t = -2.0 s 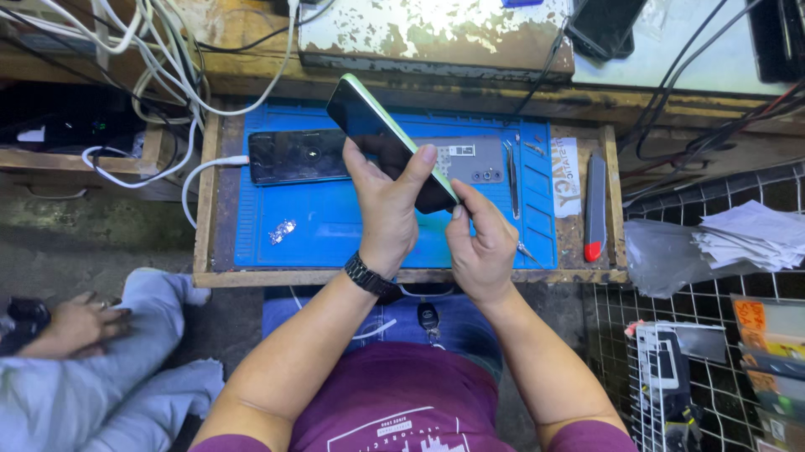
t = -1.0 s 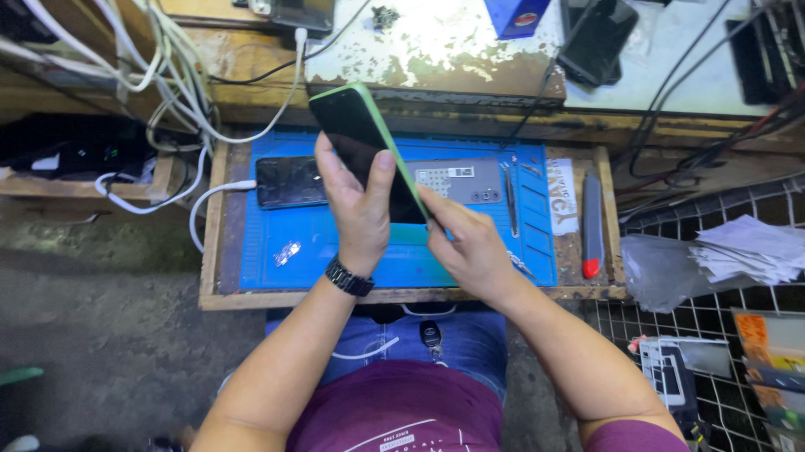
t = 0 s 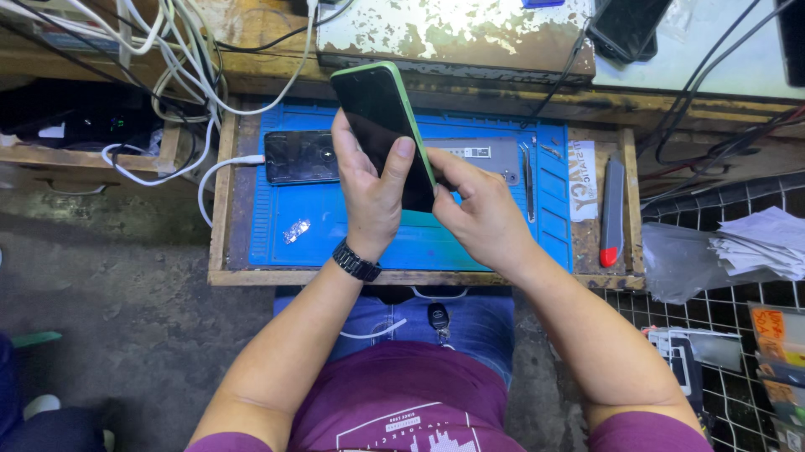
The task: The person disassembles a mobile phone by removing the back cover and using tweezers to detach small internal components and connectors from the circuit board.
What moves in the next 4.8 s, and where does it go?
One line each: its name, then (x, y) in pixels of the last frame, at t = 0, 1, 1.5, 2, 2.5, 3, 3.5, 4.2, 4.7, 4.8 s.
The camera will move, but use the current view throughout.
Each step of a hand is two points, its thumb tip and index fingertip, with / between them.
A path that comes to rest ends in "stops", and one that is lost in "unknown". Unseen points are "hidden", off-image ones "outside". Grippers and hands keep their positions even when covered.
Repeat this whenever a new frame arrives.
smartphone body with black screen: (384, 136) (398, 158) (414, 168) (404, 161) (402, 157) (396, 160) (397, 165) (405, 164) (412, 155) (413, 155)
light green phone frame: (390, 134) (400, 158) (416, 169) (413, 160) (408, 150) (401, 152) (402, 157) (405, 164) (412, 155) (413, 155)
left hand: (408, 141)/(364, 95) (418, 162)/(382, 112) (433, 172)/(401, 122) (427, 169)/(400, 137) (412, 150)/(393, 139) (399, 152)/(392, 148) (402, 157)/(389, 149) (371, 147)/(436, 142) (369, 150)/(439, 149) (366, 151)/(440, 149)
right hand: (432, 188)/(414, 147) (435, 167)/(434, 92) (443, 148)/(437, 99) (459, 193)/(452, 165) (436, 225)/(443, 189) (439, 226)/(455, 186) (444, 222)/(453, 194) (424, 254)/(446, 237) (493, 245)/(498, 222) (496, 243)/(500, 219)

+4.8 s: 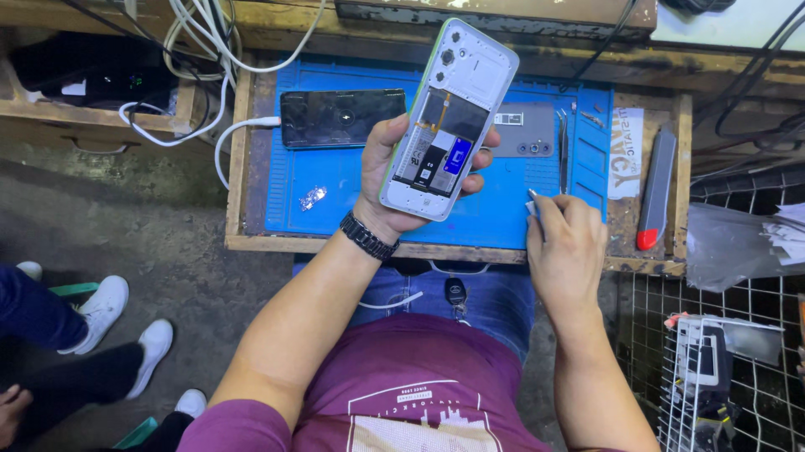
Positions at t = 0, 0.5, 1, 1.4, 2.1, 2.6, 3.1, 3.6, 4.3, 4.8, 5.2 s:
smartphone body with black screen: (449, 119) (448, 130) (453, 140) (440, 134) (471, 119) (484, 121) (467, 140) (460, 143) (452, 152) (454, 151) (478, 158)
light green phone frame: (449, 119) (445, 130) (461, 142) (445, 135) (471, 119) (481, 121) (467, 140) (460, 143) (452, 152) (454, 151) (478, 158)
left hand: (398, 112)/(479, 113) (439, 146)/(464, 110) (482, 185)/(440, 89) (476, 157)/(424, 90) (445, 139)/(431, 91) (455, 158)/(457, 141) (435, 160)/(412, 53) (425, 130)/(423, 68) (408, 103)/(415, 90) (397, 112)/(412, 93) (424, 179)/(426, 108)
right hand: (530, 221)/(537, 195) (518, 228)/(526, 202) (494, 182)/(496, 148) (465, 212)/(466, 173) (500, 184)/(487, 155) (513, 184)/(496, 155) (508, 192)/(490, 164) (501, 192)/(484, 166) (498, 198)/(481, 171) (506, 196)/(488, 169) (538, 190)/(520, 163)

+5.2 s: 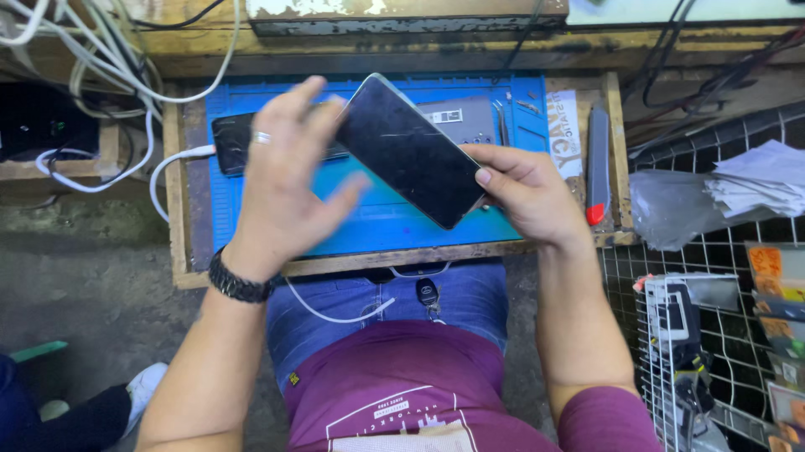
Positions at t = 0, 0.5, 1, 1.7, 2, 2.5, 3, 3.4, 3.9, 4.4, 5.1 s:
smartphone body with black screen: (410, 151) (421, 175) (421, 164) (414, 171) (411, 172) (423, 185) (408, 180) (407, 137) (374, 157) (370, 159) (366, 154)
light green phone frame: (410, 151) (425, 174) (430, 160) (420, 166) (417, 166) (428, 181) (411, 172) (412, 129) (378, 147) stops
left hand: (353, 182)/(334, 109) (433, 222)/(422, 127) (446, 209)/(408, 111) (437, 207)/(392, 120) (437, 209)/(396, 122) (426, 215)/(425, 134) (417, 216)/(442, 150) (388, 182)/(335, 123) (359, 131)/(369, 129) (360, 138)/(357, 135) (372, 137)/(353, 121)
right hand: (475, 174)/(454, 149) (484, 172)/(472, 131) (467, 197)/(462, 156) (451, 199)/(445, 162) (451, 202)/(442, 162) (469, 214)/(460, 166) (470, 195)/(461, 165) (485, 186)/(495, 153) (446, 204)/(447, 179) (442, 213)/(434, 185) (435, 216)/(417, 179)

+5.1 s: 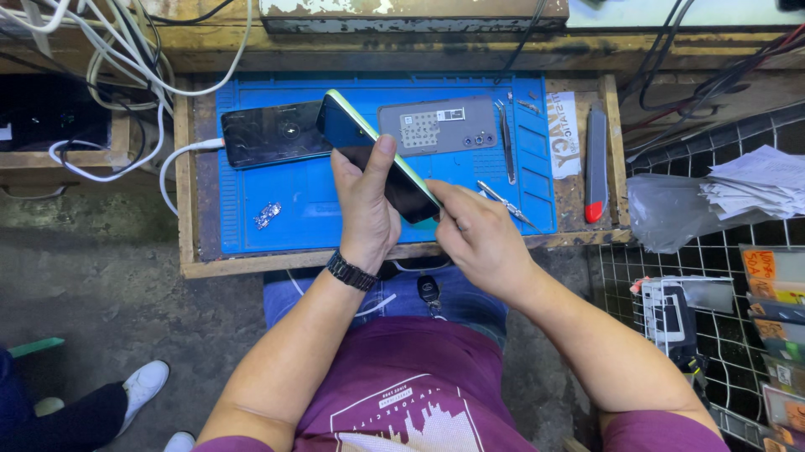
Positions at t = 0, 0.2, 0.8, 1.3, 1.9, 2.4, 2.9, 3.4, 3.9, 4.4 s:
light green phone frame: (385, 151) (384, 150) (373, 157) stops
left hand: (386, 141)/(367, 126) (385, 140)/(365, 125) (366, 146)/(371, 129) (315, 136)/(423, 128) (312, 134)/(425, 126) (316, 131)/(428, 122) (315, 138)/(429, 126) (316, 138)/(433, 127) (316, 137)/(434, 128) (317, 135)/(425, 125)
right hand: (444, 216)/(428, 181) (440, 213)/(421, 180) (416, 235)/(412, 180) (477, 212)/(484, 182) (488, 213)/(493, 187) (472, 217)/(479, 189) (406, 261)/(409, 242) (399, 263)/(402, 243) (401, 261)/(403, 240) (395, 261)/(397, 242)

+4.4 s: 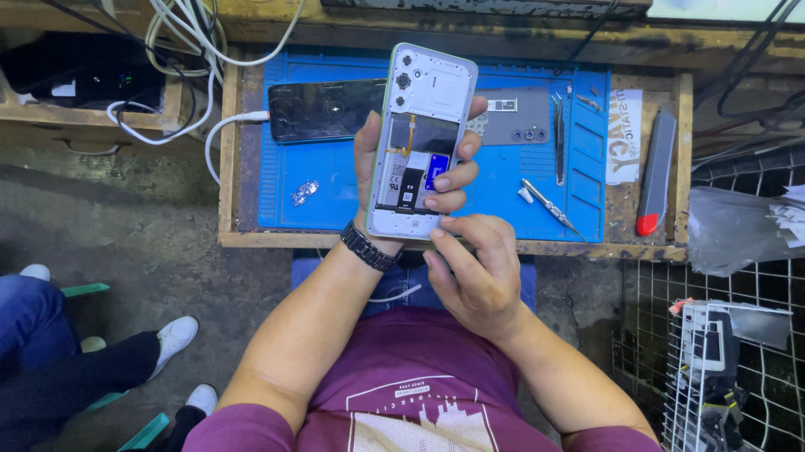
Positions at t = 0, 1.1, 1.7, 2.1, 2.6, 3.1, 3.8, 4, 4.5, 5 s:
smartphone body with black screen: (421, 142) (409, 126) (408, 130) (404, 133) (410, 143) (422, 175) (438, 165) (441, 142) (459, 137) (457, 140)
light green phone frame: (421, 142) (418, 125) (415, 125) (408, 130) (413, 140) (424, 174) (447, 163) (449, 142) (464, 133) (462, 135)
left hand: (365, 114)/(480, 112) (444, 120)/(394, 88) (409, 105)/(391, 110) (393, 103)/(391, 112) (429, 152)/(395, 94) (425, 206)/(410, 84) (462, 197)/(386, 75) (471, 194)/(388, 63) (476, 192)/(414, 77) (471, 192)/(414, 77)
right hand: (430, 252)/(435, 234) (455, 212)/(450, 175) (455, 204)/(465, 166) (457, 207)/(466, 172) (459, 217)/(460, 185) (458, 254)/(456, 231) (482, 239)/(486, 204) (508, 197)/(520, 150) (486, 159)/(509, 98) (488, 155)/(501, 105)

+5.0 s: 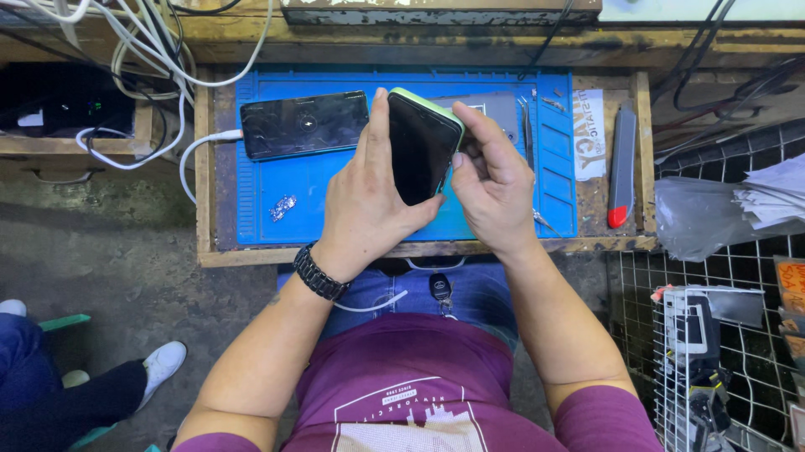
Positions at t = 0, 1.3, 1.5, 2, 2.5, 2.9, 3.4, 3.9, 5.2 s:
smartphone body with black screen: (420, 146) (427, 153) (426, 155) (420, 158) (407, 185) (400, 199) (404, 213) (414, 220) (349, 152)
light green phone frame: (425, 141) (435, 147) (434, 148) (446, 159) (442, 193) (427, 218) (427, 234) (434, 242) (511, 135)
left hand: (440, 196)/(371, 87) (426, 208)/(399, 101) (426, 208)/(401, 104) (427, 220)/(403, 111) (404, 199)/(427, 143) (392, 202)/(432, 165) (393, 216)/(446, 187) (402, 227)/(449, 194) (328, 154)/(353, 118)
right hand: (452, 158)/(459, 109) (474, 165)/(463, 127) (474, 169)/(462, 130) (480, 146)/(455, 122) (469, 111)/(452, 105) (448, 178)/(432, 157) (465, 207)/(430, 184) (466, 218)/(433, 196) (560, 170)/(554, 154)

